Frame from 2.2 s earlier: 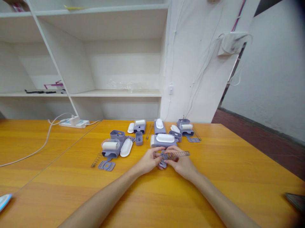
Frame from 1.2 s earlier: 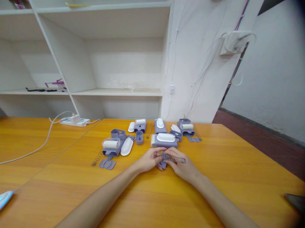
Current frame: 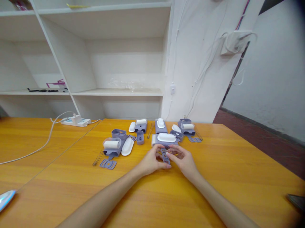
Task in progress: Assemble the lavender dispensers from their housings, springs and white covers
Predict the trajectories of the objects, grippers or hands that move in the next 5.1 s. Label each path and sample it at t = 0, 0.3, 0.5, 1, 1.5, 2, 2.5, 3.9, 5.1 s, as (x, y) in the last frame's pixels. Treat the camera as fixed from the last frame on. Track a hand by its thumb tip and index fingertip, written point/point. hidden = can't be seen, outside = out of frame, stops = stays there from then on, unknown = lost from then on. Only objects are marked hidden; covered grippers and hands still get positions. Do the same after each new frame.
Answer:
metal coil spring: (168, 152) (172, 155) (181, 148) (170, 150) (170, 149) (168, 149) (169, 150) (175, 159) hidden
flat lavender pusher plate: (165, 156) (163, 154) (163, 154) (166, 156) (167, 153) (170, 153) (168, 154) (175, 167) hidden
left hand: (171, 169)/(166, 149) (170, 164)/(162, 148) (171, 167)/(163, 149) (167, 161)/(161, 154) (165, 157)/(161, 155) (164, 156)/(161, 156) (162, 157)/(162, 159) (167, 160)/(168, 157) (168, 161)/(168, 158)
right hand: (168, 153)/(169, 147) (163, 158)/(164, 150) (164, 156)/(166, 149) (166, 161)/(164, 152) (170, 156)/(168, 151) (170, 155)/(168, 151) (175, 149)/(173, 141) (179, 152)/(174, 145) (180, 134)/(179, 131)

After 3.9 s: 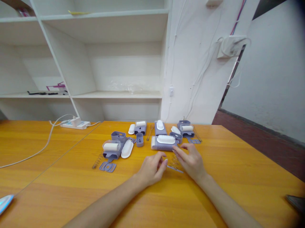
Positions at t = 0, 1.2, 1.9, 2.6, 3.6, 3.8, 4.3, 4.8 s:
metal coil spring: (174, 161) hidden hidden hidden (182, 148) (182, 147) (182, 148) (181, 150)
flat lavender pusher plate: (174, 169) hidden hidden (193, 129) (195, 146) (195, 146) (194, 145) (193, 149)
lavender end cap: (176, 137) (175, 136) (188, 142) (171, 160) (160, 152) stops
left hand: (166, 162)/(167, 159) (167, 163)/(168, 160) (167, 164)/(168, 160) (169, 167)/(168, 161) (156, 145)/(158, 144) (156, 145)/(159, 143) (157, 147)/(157, 143) (157, 147)/(157, 144)
right hand: (178, 154)/(173, 147) (179, 136)/(178, 132) (185, 143)/(188, 146) (184, 141)/(180, 149) (168, 149)/(166, 148) (167, 149)/(166, 148) stops

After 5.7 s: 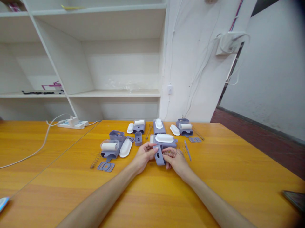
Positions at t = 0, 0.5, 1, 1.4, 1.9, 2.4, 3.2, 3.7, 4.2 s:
metal coil spring: (176, 153) (175, 143) (176, 152) (175, 152) (173, 141) (148, 140) (185, 145) stops
flat lavender pusher plate: (188, 151) (185, 134) (188, 149) (185, 148) (181, 131) (139, 134) (174, 150) (175, 147) (175, 144)
lavender end cap: (159, 155) (162, 153) (160, 156) (160, 156) (162, 154) (163, 147) (196, 140) (198, 141) (199, 142)
left hand: (157, 148)/(156, 146) (159, 149)/(156, 144) (159, 152)/(157, 147) (159, 152)/(157, 147) (159, 150)/(162, 145) (163, 155)/(158, 147) (158, 151)/(157, 144) (157, 152)/(156, 141) (156, 152)/(156, 142)
right hand: (161, 154)/(162, 154) (166, 149)/(167, 144) (165, 156)/(165, 153) (164, 156)/(164, 154) (166, 149)/(167, 142) (164, 151)/(162, 147) (202, 136)/(199, 140) unknown

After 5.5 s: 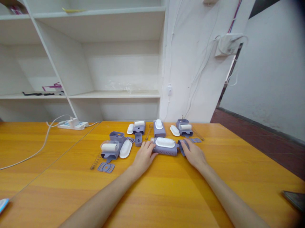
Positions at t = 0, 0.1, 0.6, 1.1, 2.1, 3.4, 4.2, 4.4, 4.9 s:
lavender end cap: (183, 148) (181, 148) (181, 147) (182, 146) (181, 146) (179, 147) (184, 148) (184, 149) (165, 178)
lavender housing with white cover: (164, 146) (164, 146) (161, 146) (160, 144) (162, 146) (163, 148) (169, 150) (169, 150) (163, 162)
left hand: (157, 153)/(157, 147) (157, 153)/(156, 148) (159, 155)/(154, 141) (159, 154)/(153, 142) (160, 156)/(153, 144) (160, 157)/(155, 145) (162, 161)/(159, 143) (159, 158)/(159, 143) (153, 149)/(156, 143)
right hand: (183, 142)/(184, 139) (182, 142)/(182, 140) (180, 140)/(181, 144) (181, 140)/(180, 144) (177, 142)/(177, 142) (176, 142)/(176, 139) (183, 142)/(183, 141) (183, 145)/(184, 141) (169, 161)/(167, 147)

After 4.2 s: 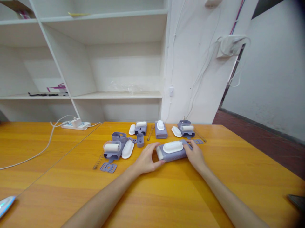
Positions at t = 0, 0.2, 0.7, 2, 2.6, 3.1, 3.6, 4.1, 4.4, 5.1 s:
lavender end cap: (186, 149) (186, 150) (168, 179) hidden (226, 181) stops
lavender housing with white cover: (172, 151) (172, 150) (166, 162) (205, 152) (215, 162) stops
bare lavender housing: (188, 132) (188, 132) (188, 132) (188, 132) (188, 132) (185, 131) (185, 131) (185, 131) (184, 124) (171, 148)
lavender end cap: (185, 122) (185, 122) (185, 122) (185, 122) (185, 122) (183, 123) (184, 123) (184, 122) (182, 117) (158, 145)
white roller in clear cap: (188, 128) (188, 128) (188, 128) (188, 128) (188, 128) (185, 127) (186, 128) (186, 127) (186, 122) (171, 147)
left hand: (164, 162)/(161, 144) (162, 159)/(161, 144) (155, 150)/(158, 144) (154, 150)/(157, 145) (155, 150)/(157, 146) (155, 150)/(157, 145) (154, 150)/(156, 145) (154, 150)/(156, 145) (155, 150)/(157, 144) (150, 143)/(148, 136)
right hand: (185, 143)/(185, 142) (185, 146)/(186, 142) (172, 162)/(169, 148) (205, 162)/(197, 155) (194, 134)/(196, 129) (180, 128)/(189, 122) (182, 132)/(190, 126) (183, 131)/(192, 125) (182, 126)/(190, 119) (172, 154)/(172, 137)

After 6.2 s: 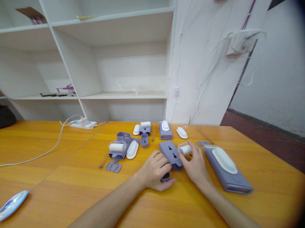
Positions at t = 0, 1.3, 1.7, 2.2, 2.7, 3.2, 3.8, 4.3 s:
bare lavender housing: (171, 155) (168, 154) (168, 154) (168, 154) (168, 154) (167, 155) (163, 153) (166, 155)
lavender end cap: (165, 175) (146, 156) stops
white roller in clear cap: (185, 149) (188, 156) (188, 156) (189, 157) (187, 157) (186, 151) (180, 155) (184, 158)
left hand: (173, 183)/(173, 171) (173, 169)/(172, 161) (173, 169)/(173, 161) (173, 169)/(172, 161) (174, 168)/(173, 161) (179, 176)/(170, 161) (168, 163)/(167, 154) (171, 167)/(171, 160)
right hand: (181, 151)/(188, 142) (181, 154)/(185, 153) (180, 153)/(188, 152) (182, 151)/(187, 154) (187, 155)/(182, 150) (186, 151)/(185, 146) (179, 156)/(181, 146) (179, 156)/(180, 147)

